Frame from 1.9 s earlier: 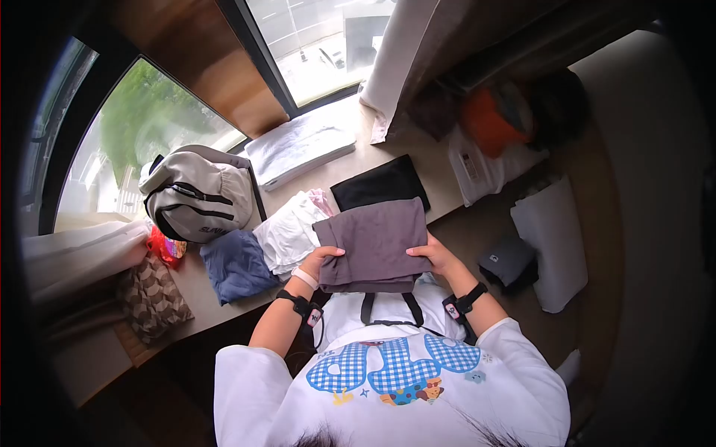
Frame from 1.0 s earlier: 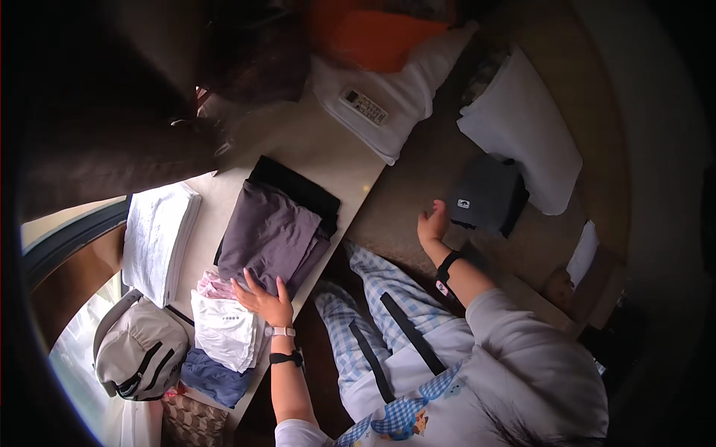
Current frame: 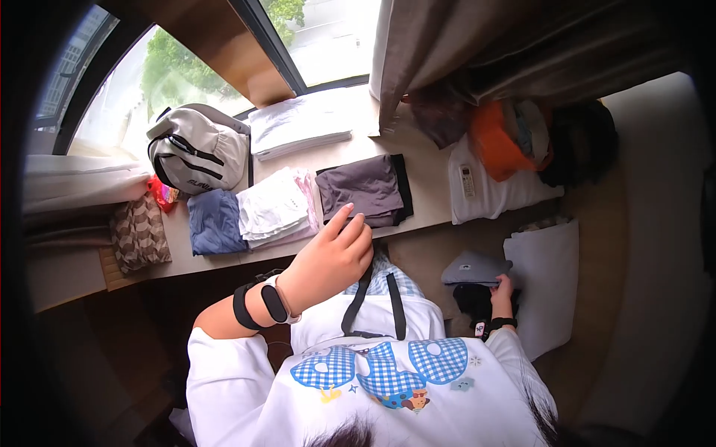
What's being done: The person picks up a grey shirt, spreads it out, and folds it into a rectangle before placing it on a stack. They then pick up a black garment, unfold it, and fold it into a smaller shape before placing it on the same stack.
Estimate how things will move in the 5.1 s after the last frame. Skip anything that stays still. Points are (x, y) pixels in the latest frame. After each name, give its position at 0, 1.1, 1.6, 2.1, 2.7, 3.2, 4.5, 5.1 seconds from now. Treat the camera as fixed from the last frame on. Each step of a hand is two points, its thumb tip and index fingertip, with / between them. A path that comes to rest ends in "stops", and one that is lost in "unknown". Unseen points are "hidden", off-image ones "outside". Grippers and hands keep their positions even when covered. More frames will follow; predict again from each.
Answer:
grey NBA T-shirt: (475, 269) (204, 356) (249, 313) (254, 302) (232, 273) (267, 280) (319, 280) (281, 306)
left hand: (357, 256)/(361, 243) (244, 327)/(266, 313) (246, 313)/(255, 293) (232, 292)/(214, 273) (257, 382)/(245, 374) (258, 365)/(197, 286) (222, 286)/(230, 295) (213, 348)/(209, 352)
right hand: (497, 276)/(499, 276) (179, 347)/(181, 351) (218, 328)/(226, 332) (248, 309)/(260, 310) (243, 312)/(229, 271) (250, 309)/(223, 273) (386, 247)/(368, 241) (364, 311)/(381, 322)

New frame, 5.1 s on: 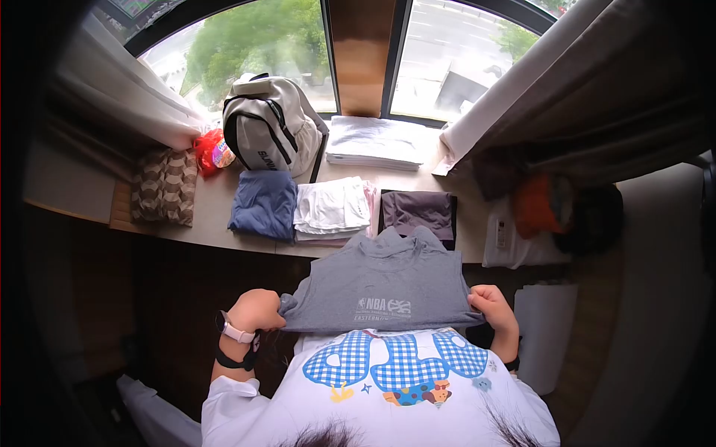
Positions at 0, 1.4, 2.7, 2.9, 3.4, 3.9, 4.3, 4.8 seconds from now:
grey NBA T-shirt: (383, 287) (377, 287) (399, 324) (440, 268) (358, 286) (383, 290) (361, 263) (353, 237)
left hand: (276, 322)/(269, 325) (332, 281)/(328, 287) (245, 229)/(286, 192) (334, 256)/(364, 244) (298, 251)/(330, 248) (282, 318)/(289, 309) (235, 259)/(239, 251) (179, 246)/(184, 232)
right hand: (469, 296)/(478, 307) (431, 288)/(433, 287) (641, 272)/(641, 255) (594, 183)/(573, 155) (439, 293)/(422, 258) (478, 278)/(483, 262) (487, 247)/(497, 240) (512, 223)/(512, 209)

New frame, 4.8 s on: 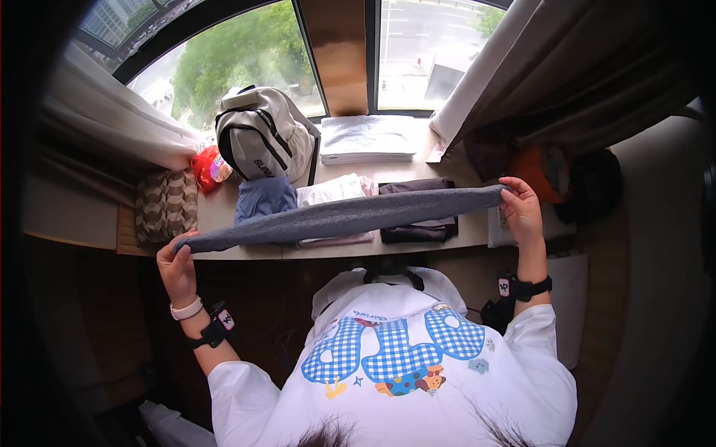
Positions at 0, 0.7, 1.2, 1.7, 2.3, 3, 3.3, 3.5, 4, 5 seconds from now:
grey NBA T-shirt: (347, 217) (345, 218) (232, 249) (218, 292) (217, 263) (215, 302) (221, 282) (265, 237) (287, 225) (316, 244)
left hand: (184, 247)/(188, 234) (196, 231)/(199, 226) (192, 240)/(189, 231) unknown
right hand: (504, 190)/(502, 176) (496, 182)/(488, 182) (407, 224)/(402, 221) (345, 255)/(346, 249) (353, 277)/(339, 269) (348, 289)/(334, 281) (345, 275)/(340, 269) (409, 184)/(401, 174) (446, 194)/(439, 172) (483, 204)/(475, 198)

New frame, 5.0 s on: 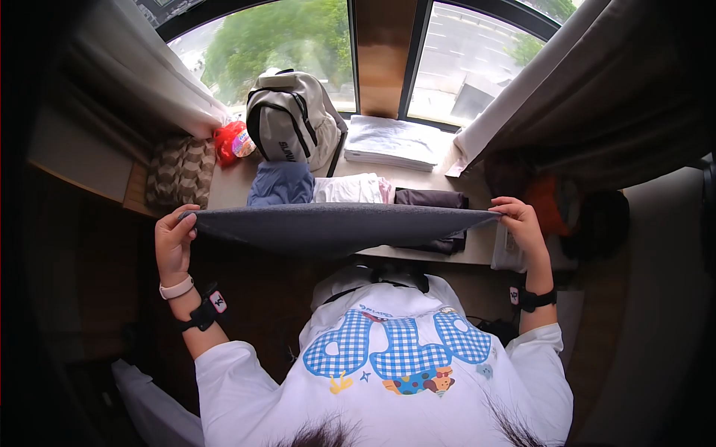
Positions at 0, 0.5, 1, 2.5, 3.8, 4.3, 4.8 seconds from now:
grey NBA T-shirt: (341, 227) (366, 335) (395, 269) (456, 181) (425, 320) (401, 268) (431, 180)
left hand: (190, 216)/(193, 211) (169, 162)/(200, 167) (445, 207)/(439, 144) (375, 176)/(371, 163) (354, 315)/(408, 298) (351, 274)/(363, 267) (363, 194)/(365, 161)
right hand: (499, 219)/(493, 212) (579, 271)/(569, 270) (456, 213)/(451, 198) (548, 168)/(548, 165) (497, 328)/(446, 300) (446, 286)/(435, 266) (504, 195)/(498, 168)

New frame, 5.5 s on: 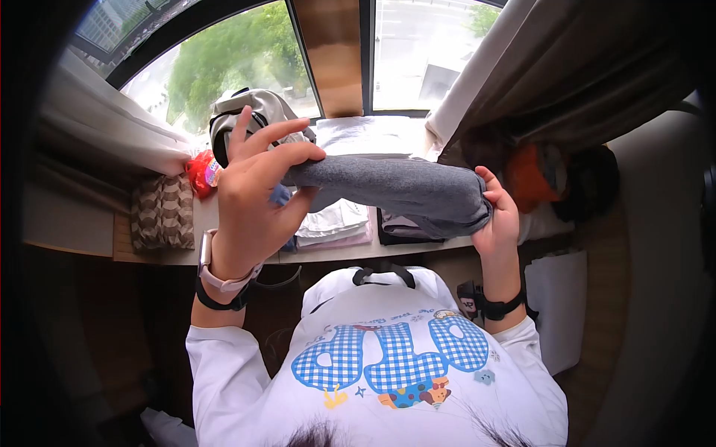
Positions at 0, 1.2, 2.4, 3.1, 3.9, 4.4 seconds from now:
grey NBA T-shirt: (392, 190) (332, 224) (425, 198) (426, 196) (432, 208) (433, 199)
left hand: (303, 180)/(318, 152) (246, 224)/(203, 170) (391, 219)/(400, 209) (396, 225)/(390, 219) (410, 228)/(404, 220) (419, 241)/(414, 212)
right hand: (489, 190)/(476, 166) (455, 216)/(479, 203) (453, 199)/(453, 179) (444, 212)/(451, 197) (514, 317)/(501, 336) (504, 318)/(509, 328)

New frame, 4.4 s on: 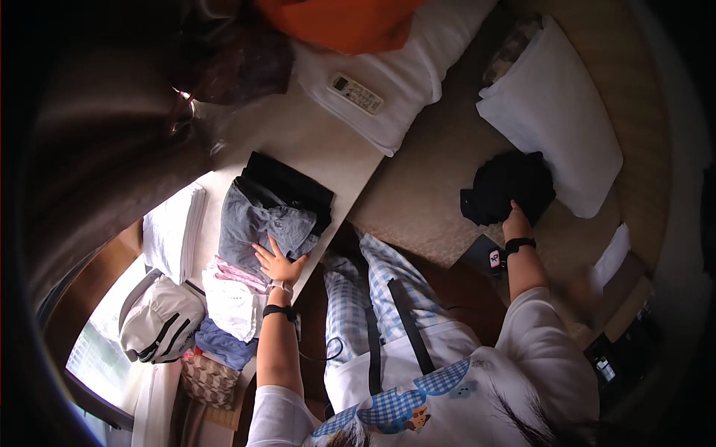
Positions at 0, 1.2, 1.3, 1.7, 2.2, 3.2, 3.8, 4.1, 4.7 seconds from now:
black garment: (511, 187) (241, 440) outside outside outside outside outside stops
left hand: (306, 258)/(268, 235) (270, 429)/(232, 385) (279, 444)/(234, 411) outside outside outside outside outside outside
right hand: (497, 209)/(513, 209) (268, 406)/(257, 384) (263, 427)/(253, 401) outside outside outside outside outside outside

